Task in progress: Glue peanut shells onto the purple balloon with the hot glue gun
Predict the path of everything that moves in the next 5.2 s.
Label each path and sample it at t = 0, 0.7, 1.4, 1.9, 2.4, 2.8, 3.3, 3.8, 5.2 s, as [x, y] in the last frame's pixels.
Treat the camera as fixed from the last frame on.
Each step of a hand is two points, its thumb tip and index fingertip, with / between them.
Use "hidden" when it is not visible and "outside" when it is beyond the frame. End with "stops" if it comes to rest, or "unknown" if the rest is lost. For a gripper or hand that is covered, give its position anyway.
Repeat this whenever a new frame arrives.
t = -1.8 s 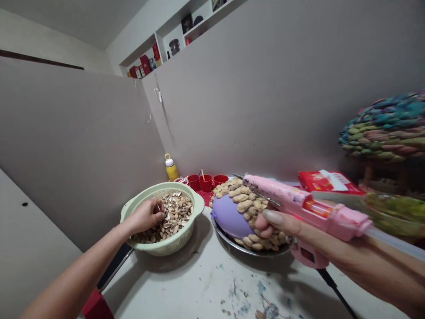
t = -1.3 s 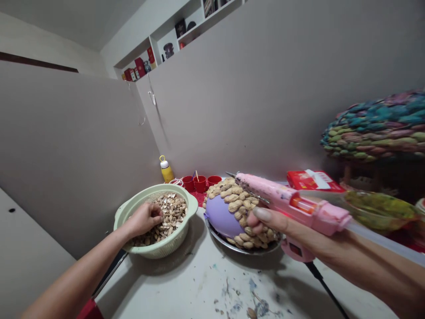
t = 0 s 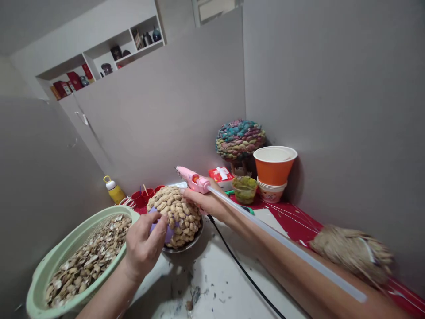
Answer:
pink hot glue gun: [193, 179] [192, 179] [193, 180] [191, 183] [189, 187] [177, 201] [178, 200] [174, 208] [179, 222]
peanut shell: hidden hidden hidden hidden hidden [164, 229] [158, 225] [165, 234] [141, 218]
left hand: [160, 226]/[168, 218] [167, 232]/[176, 221] [183, 289]/[189, 296] [193, 316]/outside [196, 307]/[195, 315] [163, 232]/[162, 228] [156, 227]/[155, 219] [166, 240]/[164, 236] [142, 223]/[139, 216]

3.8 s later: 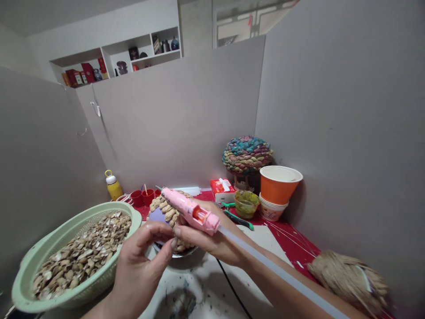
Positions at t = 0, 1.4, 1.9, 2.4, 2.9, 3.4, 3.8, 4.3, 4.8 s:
pink hot glue gun: [189, 210] [202, 224] [199, 231] [198, 232] stops
peanut shell: [175, 236] [152, 216] stops
left hand: [175, 241]/[173, 237] [154, 221]/[150, 213] [153, 219]/[150, 213] [154, 221]/[149, 216] [156, 221]/[151, 218] [156, 222]/[152, 219] [155, 222]/[150, 218] stops
right hand: [176, 231]/[187, 229] [185, 247]/[182, 246] [179, 248]/[190, 252] [178, 248]/[199, 253] [179, 247]/[197, 251] [182, 244]/[197, 249] [181, 246]/[193, 250] [182, 248]/[199, 250] [182, 249]/[204, 250]

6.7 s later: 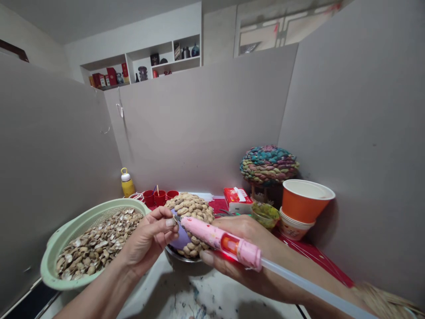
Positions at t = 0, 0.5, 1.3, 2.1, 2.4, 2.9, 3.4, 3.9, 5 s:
pink hot glue gun: [216, 239] [217, 240] [217, 241] [218, 240] [218, 240] [218, 241] [218, 243] [222, 235] [214, 196]
peanut shell: [175, 219] [174, 218] [174, 218] [174, 218] [174, 218] [174, 217] [172, 216] [171, 215] [194, 224]
left hand: [177, 222]/[171, 217] [175, 220]/[169, 216] [174, 219]/[169, 215] [175, 219]/[169, 216] [175, 220]/[169, 217] [174, 219]/[168, 215] [173, 217]/[167, 214] [171, 218]/[166, 213] [194, 226]/[193, 227]
right hand: [205, 252]/[223, 259] [204, 253]/[226, 260] [204, 253]/[226, 261] [204, 251]/[225, 259] [206, 253]/[228, 261] [205, 252]/[226, 259] [204, 253]/[226, 260] [207, 245]/[227, 254] [206, 202]/[202, 200]

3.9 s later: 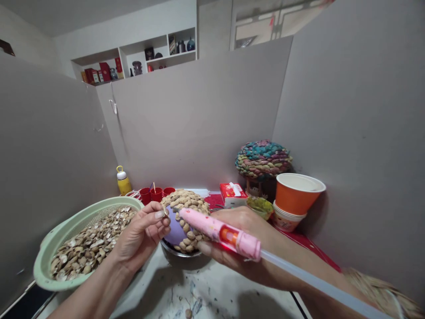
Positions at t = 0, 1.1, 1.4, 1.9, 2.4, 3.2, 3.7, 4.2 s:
pink hot glue gun: [216, 230] [209, 191] stops
peanut shell: [166, 212] [190, 220] [191, 218] [189, 219] [192, 220] [191, 221] [186, 220] hidden
left hand: [166, 215]/[160, 211] [190, 222]/[188, 223] [191, 222]/[191, 221] [186, 228]/[192, 219] [189, 227]/[194, 221] [187, 228]/[194, 222] [181, 226]/[187, 220] unknown
right hand: [201, 241]/[221, 249] [201, 198]/[198, 196] [202, 198]/[204, 205] [200, 195]/[202, 201] [202, 193]/[202, 198] [203, 194]/[206, 204] [201, 195]/[206, 205] [202, 196]/[203, 202]

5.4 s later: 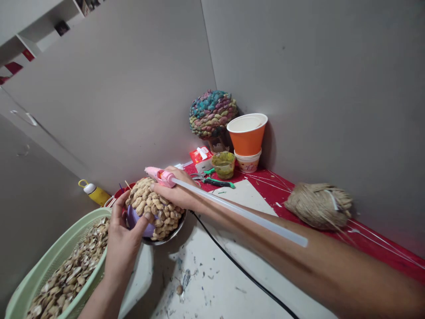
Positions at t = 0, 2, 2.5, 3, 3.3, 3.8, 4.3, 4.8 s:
peanut shell: [147, 214] hidden hidden [136, 221] [144, 221] [146, 215] stops
left hand: [148, 210]/[133, 192] [138, 218]/[131, 201] [142, 217]/[131, 200] [137, 223]/[136, 225] [142, 223]/[142, 221] [146, 217]/[144, 217] stops
right hand: [154, 185]/[162, 187] [151, 190]/[151, 183] [151, 190]/[155, 185] [151, 187]/[154, 185] [147, 185]/[150, 177] [151, 188]/[157, 196] [152, 186]/[162, 192] [152, 186]/[161, 192]

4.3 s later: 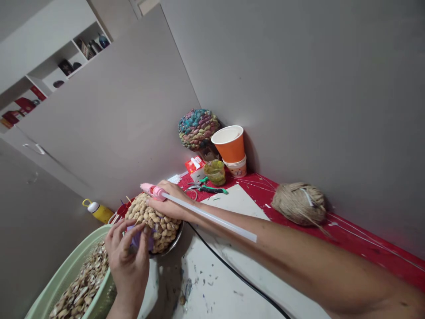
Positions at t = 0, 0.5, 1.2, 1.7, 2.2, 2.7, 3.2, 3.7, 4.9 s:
pink hot glue gun: [153, 191] [153, 191] [153, 191] [153, 191] [152, 192] [153, 191] [153, 192] [146, 193] [174, 290]
left hand: [146, 230]/[145, 229] [146, 231]/[145, 229] [143, 231]/[143, 230] [145, 230]/[145, 229] [146, 229]/[145, 229] [138, 231]/[138, 227] [154, 239]/[131, 217] [134, 261]/[126, 233] [197, 301]/[175, 246]
right hand: [150, 200]/[159, 205] [150, 200]/[159, 205] [151, 201]/[155, 205] [151, 201]/[156, 204] [151, 201]/[155, 205] [150, 201]/[157, 205] [150, 201]/[155, 205] [133, 210]/[141, 213] [171, 296]/[175, 312]

